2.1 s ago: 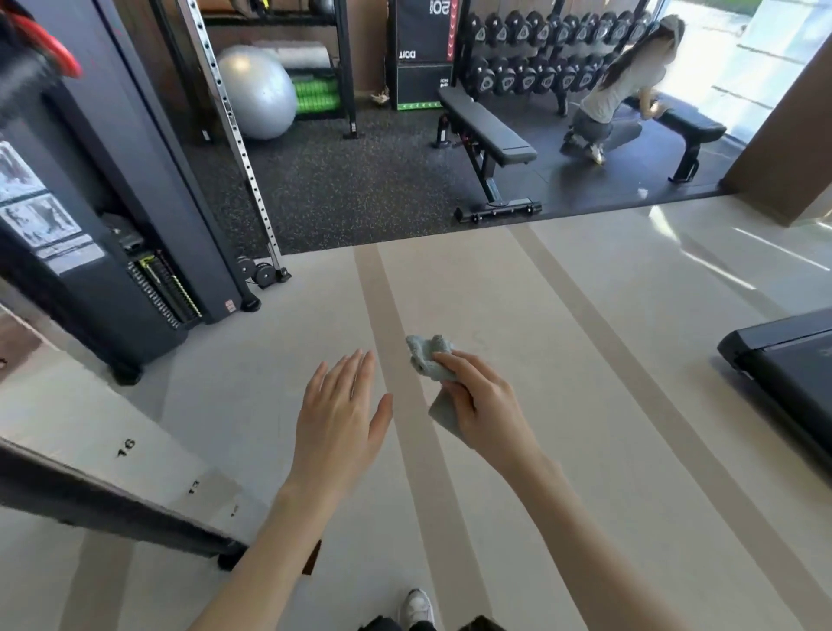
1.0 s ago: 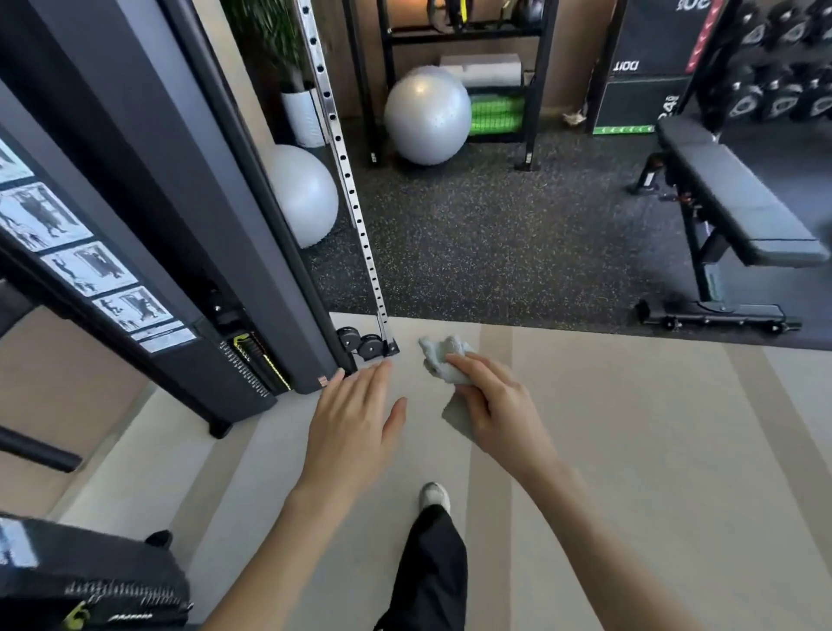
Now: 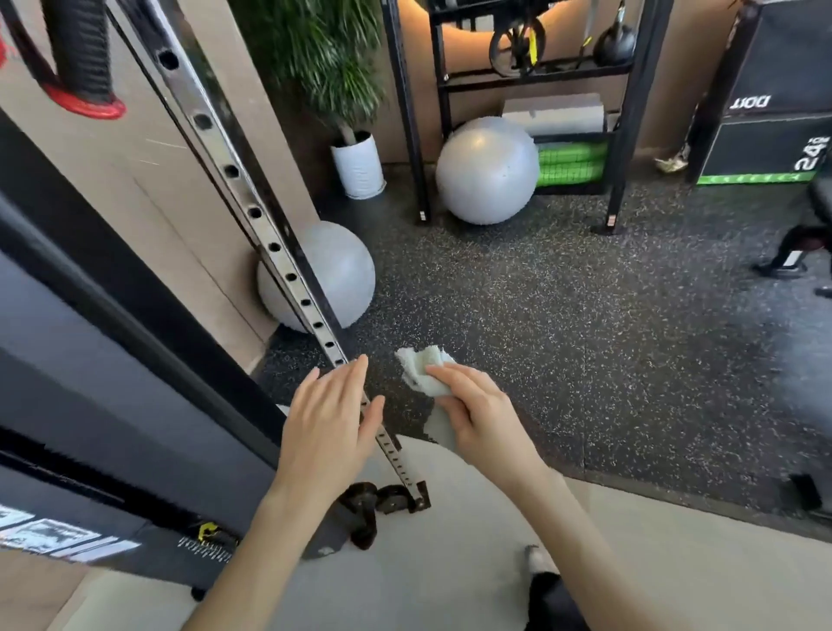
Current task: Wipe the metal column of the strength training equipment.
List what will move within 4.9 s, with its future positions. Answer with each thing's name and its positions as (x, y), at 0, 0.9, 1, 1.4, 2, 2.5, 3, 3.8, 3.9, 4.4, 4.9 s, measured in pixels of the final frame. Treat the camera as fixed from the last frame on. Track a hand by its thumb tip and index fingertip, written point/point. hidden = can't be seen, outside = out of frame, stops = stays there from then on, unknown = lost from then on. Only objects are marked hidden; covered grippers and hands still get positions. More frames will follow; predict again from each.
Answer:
light blue-green cleaning cloth: (426, 377) (252, 40) (227, 7) outside outside (187, 54) (235, 140) (248, 148) (231, 122) (279, 211) (292, 225)
left hand: (378, 396)/(359, 363) (205, 35)/outside (214, 51)/outside (201, 119)/(148, 47) (189, 132)/(153, 60) (189, 136)/(162, 67) (200, 154)/(178, 83) (223, 184)/(213, 117) (217, 178)/(204, 106) (239, 210)/(228, 149) (243, 227)/(239, 176)
right hand: (442, 396)/(429, 373) (272, 56)/(246, 9) (247, 24)/outside outside outside (200, 73)/(175, 18) (241, 157)/(228, 116) (243, 154)/(232, 130) (227, 128)/(214, 101) (278, 205)/(265, 194) (293, 221)/(278, 210)

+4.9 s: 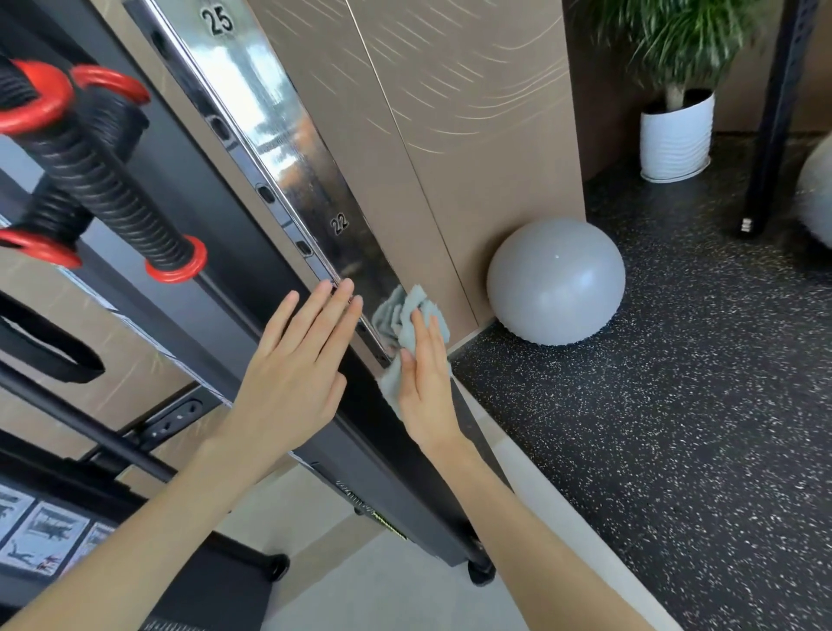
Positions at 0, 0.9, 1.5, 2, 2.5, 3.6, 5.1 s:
light blue-green cleaning cloth: (412, 336) (442, 384) (463, 428) (477, 438) (483, 456) (509, 496) (526, 521)
left hand: (328, 356)/(349, 292) (376, 393)/(399, 349) (411, 434)/(429, 397) (434, 466)/(449, 432) (454, 489)/(465, 458) (494, 529)/(496, 503) (514, 558)/(515, 534)
right hand: (404, 341)/(412, 306) (445, 394)/(455, 362) (458, 437)/(468, 410) (472, 451)/(480, 423) (480, 473)/(485, 443) (506, 512)/(508, 485) (525, 538)/(524, 515)

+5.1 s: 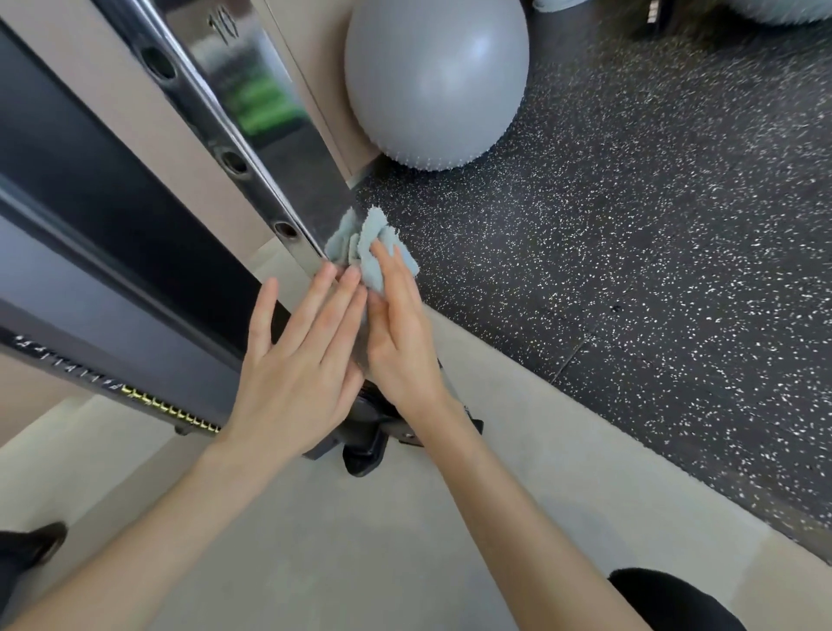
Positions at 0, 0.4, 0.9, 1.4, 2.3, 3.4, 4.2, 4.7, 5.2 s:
light blue-green cleaning cloth: (377, 258) (405, 318) (420, 345) (431, 373) (452, 401) (455, 406) (444, 379) (435, 375) (465, 428)
left hand: (347, 327)/(345, 271) (353, 348)/(359, 290) (381, 382)/(389, 333) (394, 400)/(410, 357) (420, 423)/(428, 383) (431, 426)/(435, 388) (412, 396)/(412, 353) stops
right hand: (377, 293)/(373, 250) (400, 326)/(395, 298) (420, 361)/(420, 330) (432, 389)/(430, 363) (449, 412)/(448, 387) (454, 417)/(453, 394) (442, 396)/(437, 370) (434, 398)/(433, 370) (464, 423)/(465, 406)

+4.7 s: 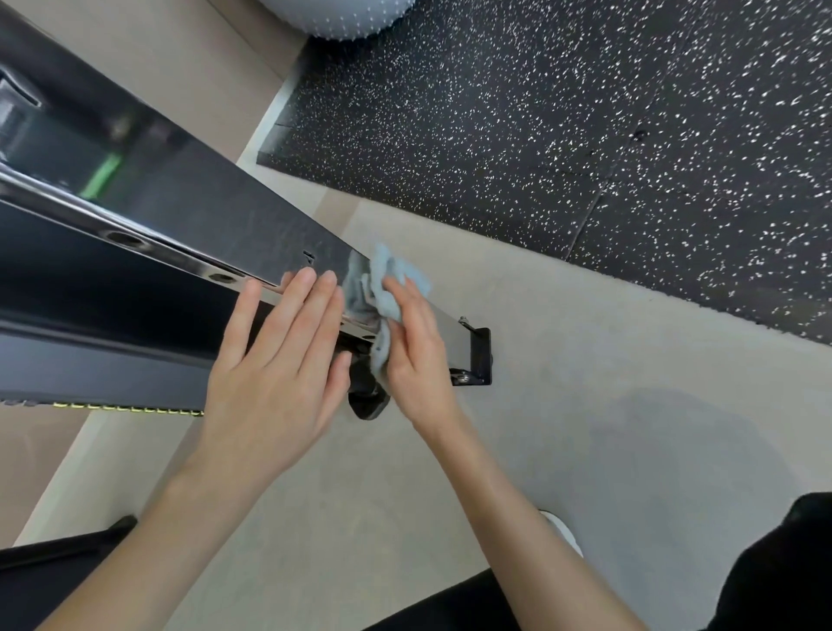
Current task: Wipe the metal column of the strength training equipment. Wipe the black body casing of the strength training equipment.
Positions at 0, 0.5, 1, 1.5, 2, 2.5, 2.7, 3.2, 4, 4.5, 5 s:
light blue-green cleaning cloth: (387, 293) (462, 344) (329, 249) outside outside hidden hidden hidden hidden hidden hidden
left hand: (331, 332)/(315, 274) (333, 331)/(322, 275) (242, 321)/(217, 246) outside unknown
right hand: (393, 323)/(385, 286) (459, 339)/(457, 317) (327, 276)/(318, 224) outside outside unknown

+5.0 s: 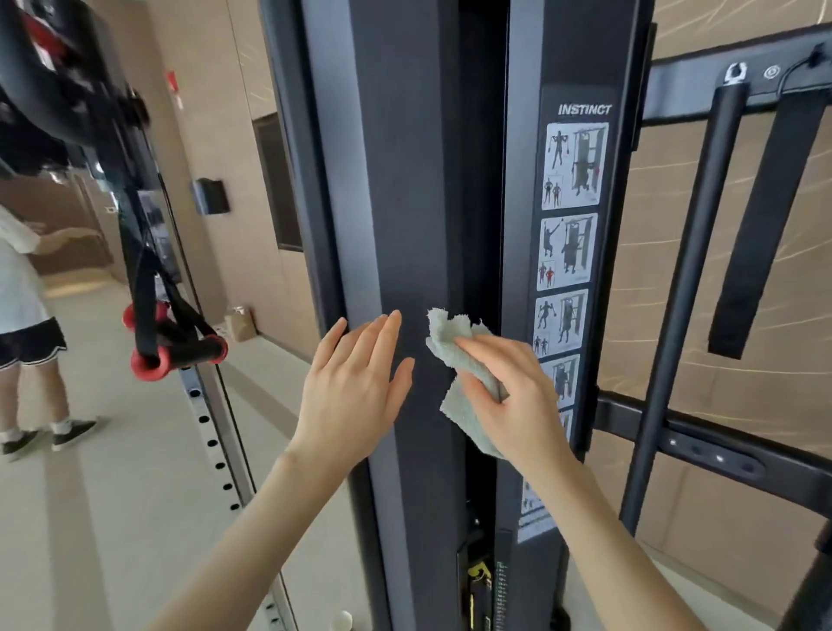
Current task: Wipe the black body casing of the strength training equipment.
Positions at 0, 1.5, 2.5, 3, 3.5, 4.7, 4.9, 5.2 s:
light blue-green cleaning cloth: (465, 371) (397, 25) (399, 56) (402, 13) outside (397, 84) (400, 155) (407, 103)
left hand: (400, 354)/(384, 315) (344, 107)/(333, 68) (347, 142)/(342, 103) (358, 138)/(345, 97) (356, 140)/(346, 100) (355, 169)/(347, 134) (358, 181)/(353, 146) (349, 190)/(352, 153)
right hand: (468, 370)/(459, 334) (392, 39)/(376, 10) (392, 69)/(379, 37) (407, 30)/outside (392, 8)/outside (384, 88)/(381, 49) (390, 159)/(385, 124) (398, 109)/(393, 73)

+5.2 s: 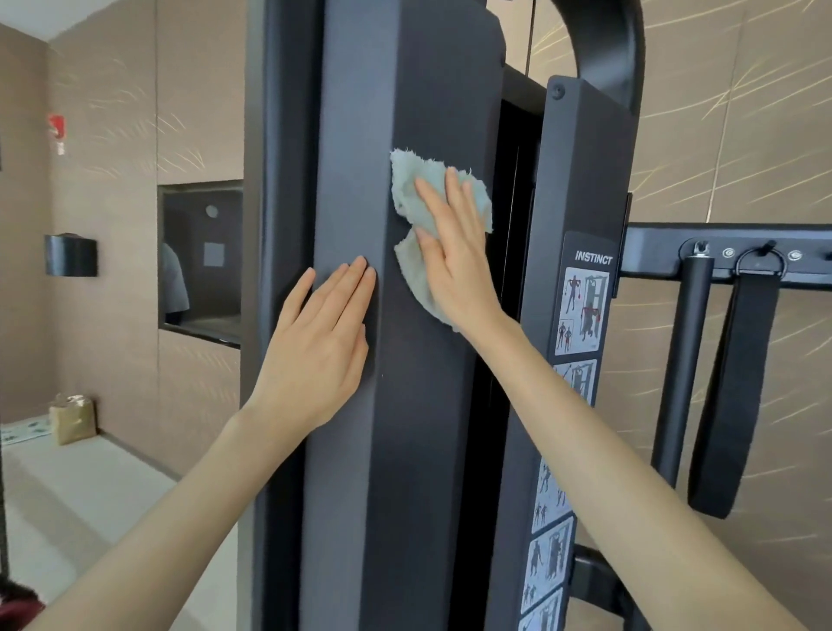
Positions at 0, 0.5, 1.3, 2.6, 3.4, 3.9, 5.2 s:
light blue-green cleaning cloth: (438, 221) (435, 268) (412, 404) (417, 421) (405, 474) (414, 460) (415, 601)
left hand: (351, 321)/(359, 269) (330, 356)/(344, 305) (334, 406)/(345, 350) (334, 469)/(355, 405) (328, 504)/(352, 442) (336, 511)/(355, 453) (338, 560)/(374, 511)
right hand: (429, 226)/(425, 184) (423, 272)/(422, 230) (390, 407)/(395, 365) (401, 420)/(409, 379) (392, 477)/(411, 433) (400, 461)/(422, 422) (404, 590)/(430, 560)

